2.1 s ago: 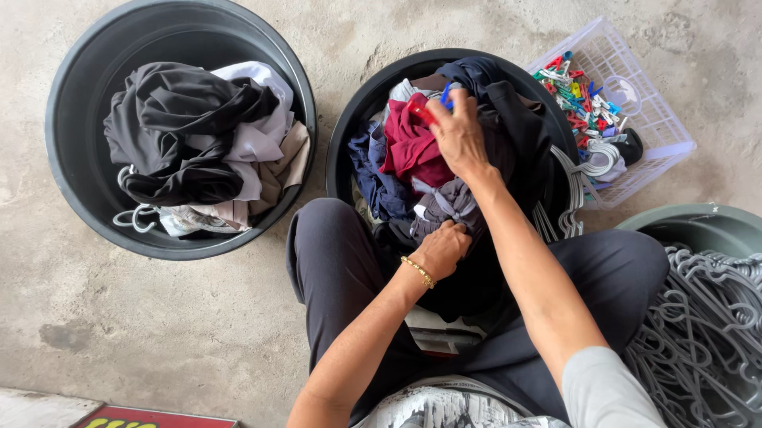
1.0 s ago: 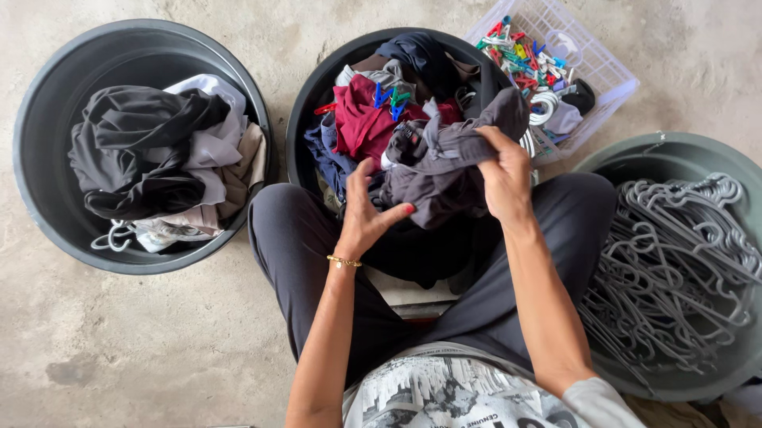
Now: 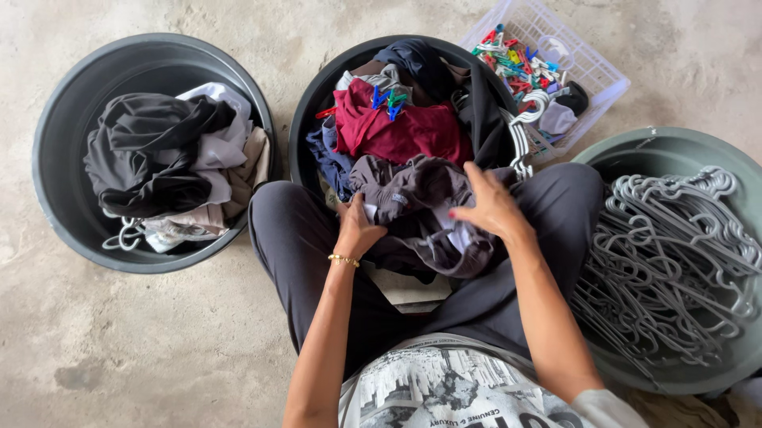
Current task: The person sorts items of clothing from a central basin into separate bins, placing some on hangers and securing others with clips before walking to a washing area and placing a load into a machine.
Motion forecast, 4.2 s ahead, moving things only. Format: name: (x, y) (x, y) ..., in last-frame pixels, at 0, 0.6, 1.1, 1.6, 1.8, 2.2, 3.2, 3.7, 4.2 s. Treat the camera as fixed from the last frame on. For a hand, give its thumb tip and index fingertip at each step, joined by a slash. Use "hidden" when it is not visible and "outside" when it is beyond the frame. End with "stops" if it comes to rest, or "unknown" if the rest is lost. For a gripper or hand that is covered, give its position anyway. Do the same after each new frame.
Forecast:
gray-purple shorts: (423, 208) (490, 177) (458, 186) (409, 182) (438, 169) (431, 185) (381, 202) (417, 202) (425, 203)
left hand: (386, 226)/(362, 186) (429, 242)/(415, 189) (454, 225)/(436, 180) (374, 197)/(367, 186) (358, 212)/(331, 193) (388, 184)/(383, 146) (316, 195)/(296, 174) (357, 185)/(358, 155) (347, 195)/(353, 194)
right hand: (452, 209)/(465, 164) (582, 146)/(602, 109) (492, 175)/(495, 121) (469, 208)/(470, 188) (555, 162)/(553, 148) (451, 213)/(451, 158) (419, 220)/(423, 196) (488, 187)/(467, 138) (479, 206)/(474, 195)

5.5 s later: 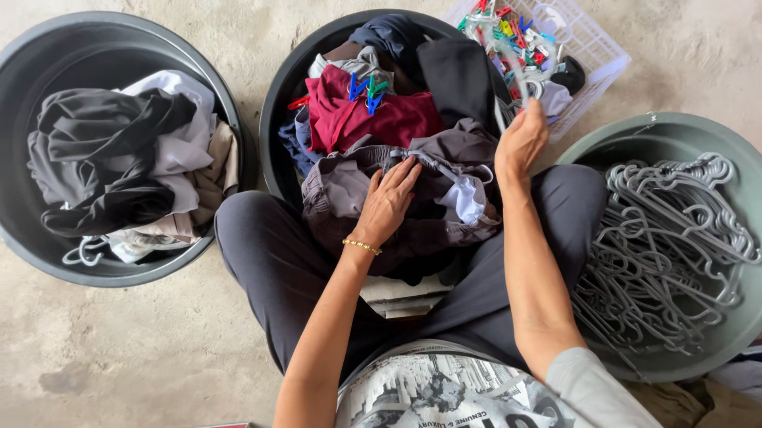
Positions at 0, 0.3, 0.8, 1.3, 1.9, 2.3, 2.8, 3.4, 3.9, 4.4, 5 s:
gray-purple shorts: (405, 200) (410, 201) (397, 213) (403, 232) (423, 218) (408, 215) (398, 222) (405, 220) (403, 219) (399, 226) (403, 219)
gray plastic hanger: (512, 77) (544, 86) (412, 196) (422, 166) (419, 182) (410, 187) (422, 213) (430, 190) (459, 188) (478, 177) (489, 206)
left hand: (411, 196)/(418, 167) (376, 183)/(381, 157) (321, 189)/(318, 187) (343, 208)/(330, 191) (308, 233)/(305, 215) (322, 223)/(328, 212) (353, 224)/(355, 201) (328, 180)/(335, 184) (330, 212)/(332, 190) (346, 205)/(346, 192) (356, 209)/(351, 199)
right hand: (525, 111)/(530, 100) (567, 99)/(562, 84) (434, 196)/(423, 183) (481, 162)/(488, 148) (537, 147)/(541, 127) (483, 184)/(493, 176) (428, 210)/(420, 201) (473, 182)/(464, 179) (488, 183)/(482, 185) (481, 194)/(457, 184) (475, 236)/(454, 227)

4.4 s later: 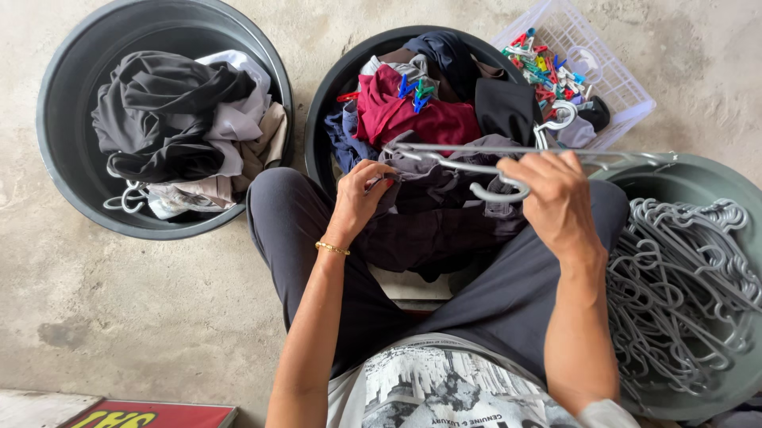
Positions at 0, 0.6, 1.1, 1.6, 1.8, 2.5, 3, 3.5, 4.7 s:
gray-purple shorts: (435, 208) (440, 201) (440, 196) (450, 201) (438, 205) (432, 203) (438, 204) (438, 201) (431, 205)
gray plastic hanger: (524, 160) (530, 190) (490, 197) (445, 141) (449, 158) (449, 163) (453, 161) (439, 182) (485, 226)
left hand: (388, 182)/(391, 170) (397, 187)/(394, 176) (418, 229)/(425, 201) (360, 204)/(378, 182) (355, 213)/(382, 194) (349, 211)/(373, 195) (337, 213)/(367, 197) (323, 217)/(339, 202) (433, 281)/(437, 262)
right hand: (524, 178)/(504, 165) (516, 212)/(497, 201) (512, 181)/(502, 176) (480, 182)/(490, 197) (463, 197)/(464, 208) (447, 200)/(451, 205) (521, 168)/(526, 162) (586, 163)/(551, 152) (523, 153)/(523, 142)

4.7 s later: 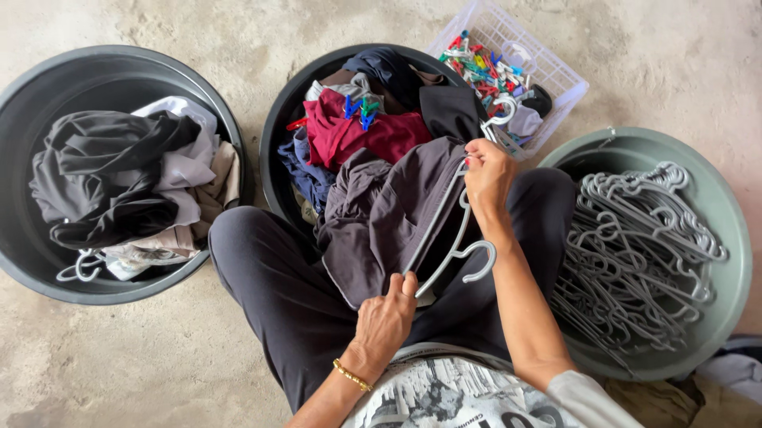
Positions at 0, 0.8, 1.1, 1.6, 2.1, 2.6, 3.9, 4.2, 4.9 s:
gray-purple shorts: (393, 220) (392, 211) (388, 220) (367, 228) (304, 205) outside (97, 174) stops
gray plastic hanger: (446, 232) (427, 180) (401, 206) (331, 228) (282, 191) outside (54, 196) stops
black jacket: (452, 111) (452, 111) (452, 111) (452, 111) (452, 111) (452, 111) (389, 177) (399, 179) (401, 186)
left hand: (409, 294)/(409, 274) (380, 236)/(369, 235) (332, 268)/(317, 267) (286, 281)/(266, 282) (328, 295)/(273, 253) outside (338, 169)/(354, 158) (341, 191)/(368, 179) (404, 228)/(400, 209)
right hand: (473, 154)/(471, 144) (462, 154)/(491, 126) (422, 226)/(422, 177) (394, 256)/(399, 217) (322, 220)/(327, 207) outside (415, 223)/(456, 161) (408, 222)/(406, 207) (458, 204)/(442, 195)

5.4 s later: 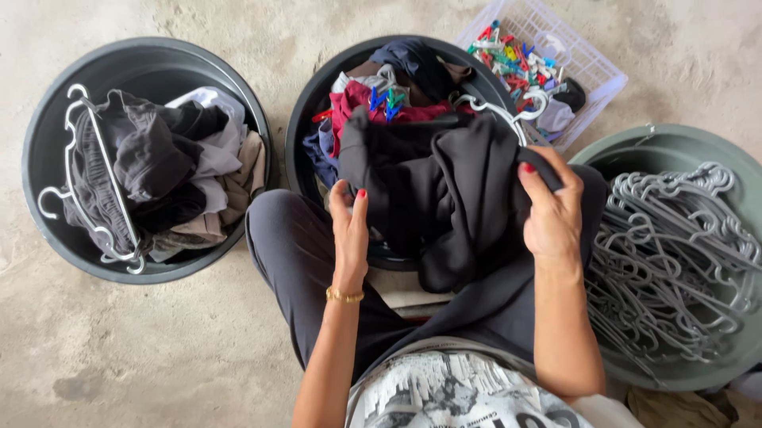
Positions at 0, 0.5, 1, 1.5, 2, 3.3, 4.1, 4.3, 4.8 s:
black jacket: (441, 190) (458, 205) (475, 172) (425, 190) (419, 199) (424, 189) (414, 178) (409, 184) (404, 201)
gray plastic hanger: hidden hidden hidden hidden hidden hidden (538, 68) (494, 118) (431, 150)
left hand: (364, 195)/(345, 180) (383, 200)/(370, 187) (479, 229)/(445, 164) (363, 187)/(356, 181) (330, 190)/(328, 162) (336, 193)/(332, 166) (339, 172)/(332, 171) (325, 163)/(320, 162) (376, 188)/(359, 157)
right hand: (510, 168)/(510, 154) (532, 152)/(529, 140) (480, 185)/(497, 150) (479, 155)/(503, 114) (529, 151)/(522, 131) (489, 150)/(503, 134) (545, 112)/(553, 86) (555, 114)/(537, 94) (462, 138)/(451, 129)

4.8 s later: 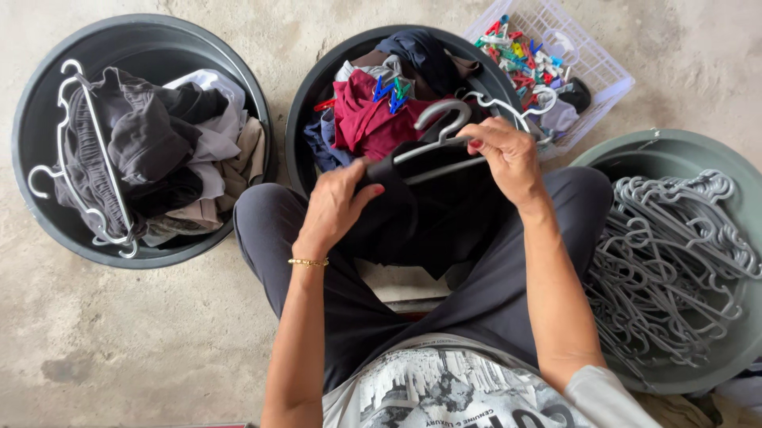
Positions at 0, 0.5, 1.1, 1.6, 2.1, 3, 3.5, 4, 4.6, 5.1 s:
black jacket: (423, 208) (420, 210) (426, 197) (426, 211) (429, 198) stops
gray plastic hanger: (441, 152) (439, 148) (425, 146) (426, 161) (417, 165) (414, 166) (427, 164) (418, 168) stops
blue clothespin: (395, 103) (395, 103) (395, 103) (395, 103) (395, 103) (414, 111) (452, 207) (434, 215) (413, 196) (397, 207)
left hand: (383, 189)/(367, 156) (354, 194)/(340, 177) (370, 189)/(356, 173) (369, 184)/(363, 165) (389, 223)/(381, 196) (393, 194)/(374, 173) (416, 224)/(414, 208) (418, 225)/(412, 214) (407, 221)/(396, 212) (405, 219)/(400, 214)
right hand: (473, 142)/(463, 132) (457, 165)/(461, 148) (449, 210)/(456, 197) (460, 166)/(466, 153) (424, 122)/(423, 116) (412, 112)/(409, 105) (436, 228)/(455, 206) (424, 216)/(429, 212) (412, 203)/(401, 182) (396, 204)/(384, 201)

